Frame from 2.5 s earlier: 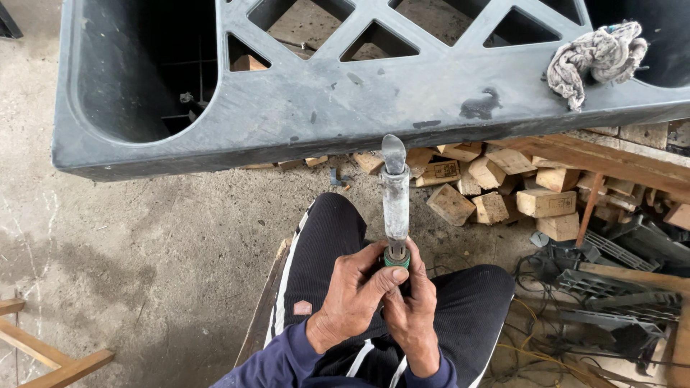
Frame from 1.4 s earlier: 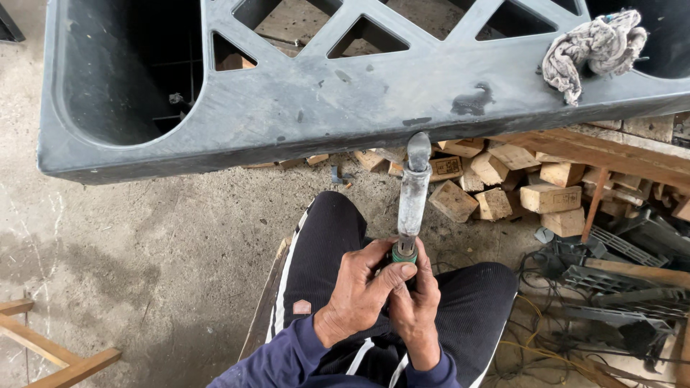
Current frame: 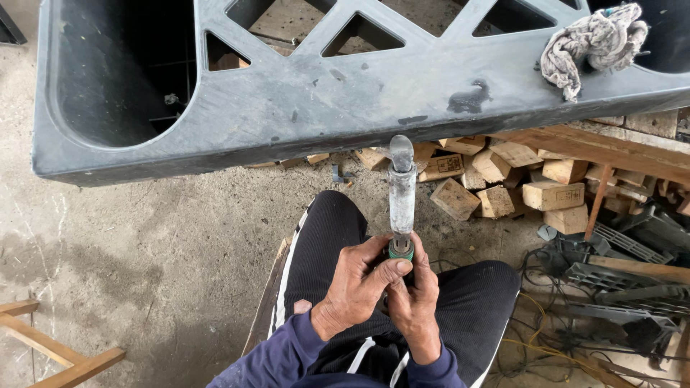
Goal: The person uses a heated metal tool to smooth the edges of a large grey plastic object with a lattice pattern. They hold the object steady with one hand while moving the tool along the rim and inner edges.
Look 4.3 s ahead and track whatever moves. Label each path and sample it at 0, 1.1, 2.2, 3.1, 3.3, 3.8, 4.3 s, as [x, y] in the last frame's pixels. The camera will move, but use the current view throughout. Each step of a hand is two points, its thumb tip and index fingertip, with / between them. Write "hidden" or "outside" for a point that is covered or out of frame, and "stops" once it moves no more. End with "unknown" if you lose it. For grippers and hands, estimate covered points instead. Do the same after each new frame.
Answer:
soldering iron with green handle: [402, 213] [363, 213] [375, 214] [357, 215] [388, 214] [414, 215] [391, 219]
left hand: [406, 263]/[411, 246] [377, 263]/[385, 248] [377, 262]/[386, 242] [368, 264]/[378, 245] [385, 264]/[393, 246] [411, 263]/[413, 244] [403, 261]/[402, 247]
right hand: [390, 270]/[410, 234] [366, 268]/[381, 228] [370, 264]/[390, 227] [361, 268]/[379, 230] [375, 266]/[391, 231] [394, 266]/[417, 233] [383, 268]/[401, 233]

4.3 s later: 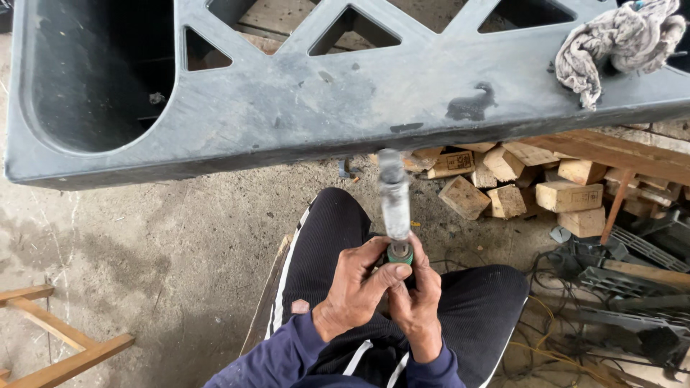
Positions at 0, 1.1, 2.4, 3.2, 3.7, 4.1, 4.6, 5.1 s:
soldering iron with green handle: [397, 220] [429, 212] [398, 215] [379, 215] [380, 216] [389, 215] [360, 218] [340, 215]
left hand: [408, 266]/[408, 250] [427, 269]/[425, 249] [406, 265]/[410, 250] [388, 263]/[395, 247] [386, 264]/[396, 248] [388, 267]/[396, 244] [366, 267]/[379, 246] [349, 263]/[364, 240]
right hand: [388, 270]/[407, 234] [405, 270]/[429, 235] [392, 266]/[414, 229] [377, 266]/[398, 225] [379, 262]/[399, 225] [382, 263]/[403, 228] [361, 264]/[378, 225] [351, 259]/[364, 220]

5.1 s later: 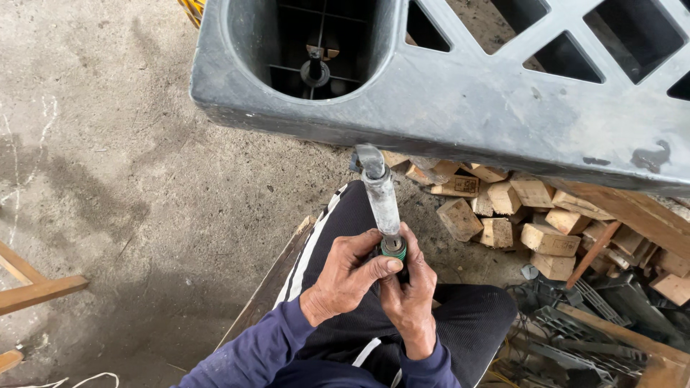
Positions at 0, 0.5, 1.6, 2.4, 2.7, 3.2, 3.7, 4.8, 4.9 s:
soldering iron with green handle: [386, 216] [416, 222] [434, 224] [548, 292] [572, 317] [536, 307] [471, 293] [413, 274] [437, 276]
left hand: [397, 264]/[405, 245] [414, 271]/[420, 250] [429, 275]/[432, 253] [407, 178]/[421, 148] [489, 203]/[522, 180] [485, 181]/[492, 179] [401, 219]/[399, 197] outside/[434, 337] outside/[439, 345]
right hand: [380, 260]/[403, 226] [401, 260]/[423, 233] [404, 270]/[418, 244] [483, 323]/[513, 289] [499, 350]/[535, 316] [474, 349]/[503, 314] [449, 347]/[474, 309] [449, 359]/[401, 344] [448, 357]/[402, 343]

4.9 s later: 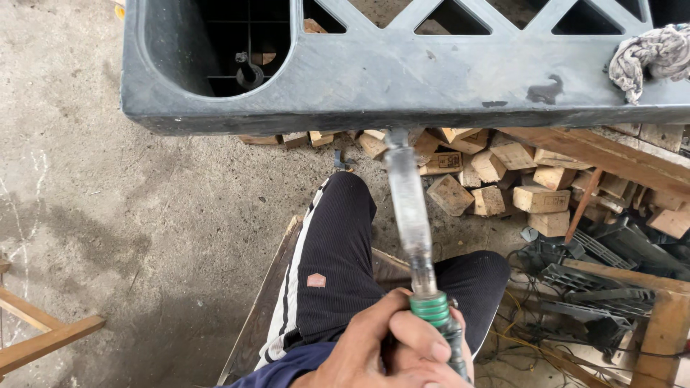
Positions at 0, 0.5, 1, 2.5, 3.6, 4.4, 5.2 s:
soldering iron with green handle: [416, 244] [398, 241] [434, 238] [526, 268] [534, 270] [565, 332] [634, 333]
large grey plastic lattice pallet: [447, 60] [447, 60] [447, 60] [447, 60] [447, 60] [447, 60] outside
crumpled grey rag: [649, 58] [649, 58] [649, 58] [649, 58] [649, 58] outside outside
left hand: [424, 366]/[428, 310] [392, 306]/[407, 281] [437, 312]/[453, 304] [582, 335]/[589, 331] [515, 169]/[519, 107] [670, 258]/outside outside
right hand: [438, 319]/[393, 314] [406, 301]/[391, 287] [464, 323]/[462, 278] [633, 336]/[586, 299] [554, 359]/[541, 302] [497, 357]/[526, 327] [554, 339]/[585, 322]

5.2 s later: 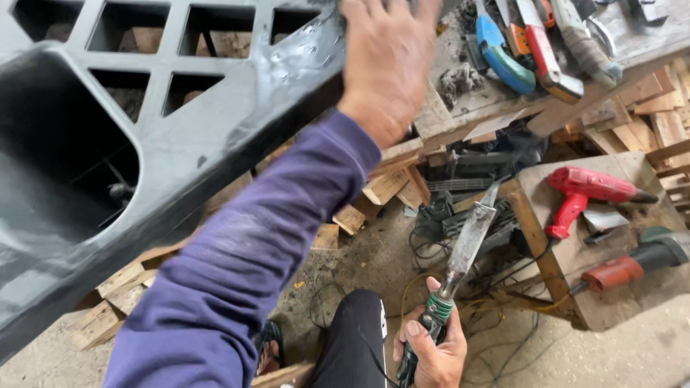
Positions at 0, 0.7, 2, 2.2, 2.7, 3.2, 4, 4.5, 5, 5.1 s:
soldering iron with green handle: [457, 267] [433, 273] [363, 279] [372, 293] [304, 297] [282, 293] [282, 295] [270, 304] [294, 294] [292, 296]
large grey plastic lattice pallet: [172, 119] [158, 170] [105, 242] stops
left hand: [402, 35]/outside [283, 159]/[295, 102] [235, 283]/[252, 257] [213, 245]/[226, 248] [288, 371]/[289, 328] [285, 352]/[290, 324] [278, 358]/[285, 326] [273, 365]/[281, 335] [287, 362]/[294, 336] [289, 357]/[296, 334]
right hand: [411, 323]/[433, 282] [390, 333]/[411, 286] [321, 349]/[339, 285] [325, 359]/[348, 301] [307, 351]/[315, 312] [288, 340]/[302, 299] [285, 345]/[299, 304] [280, 356]/[288, 314] [293, 350]/[306, 310] [291, 350]/[305, 309]

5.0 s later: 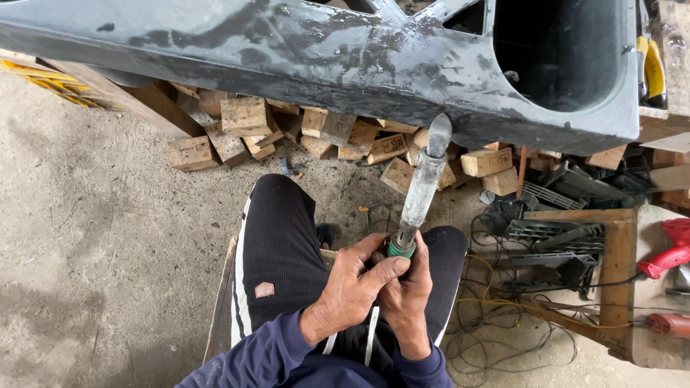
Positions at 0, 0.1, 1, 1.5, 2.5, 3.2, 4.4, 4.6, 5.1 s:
soldering iron with green handle: [415, 210] [410, 211] [402, 209] [402, 212] [405, 213] [398, 204] [369, 192] [374, 192] [367, 188]
left hand: [401, 264]/[404, 246] [402, 261]/[404, 246] [396, 257]/[401, 234] [398, 259]/[400, 237] [406, 265]/[408, 244] [396, 256]/[400, 239] [370, 242]/[379, 226] [371, 243]/[380, 224] [365, 241]/[375, 223]
right hand: [380, 259]/[408, 232] [379, 258]/[406, 230] [374, 252]/[403, 225] [376, 253]/[403, 227] [382, 259]/[406, 229] [379, 252]/[400, 219] [362, 244]/[377, 207] stops

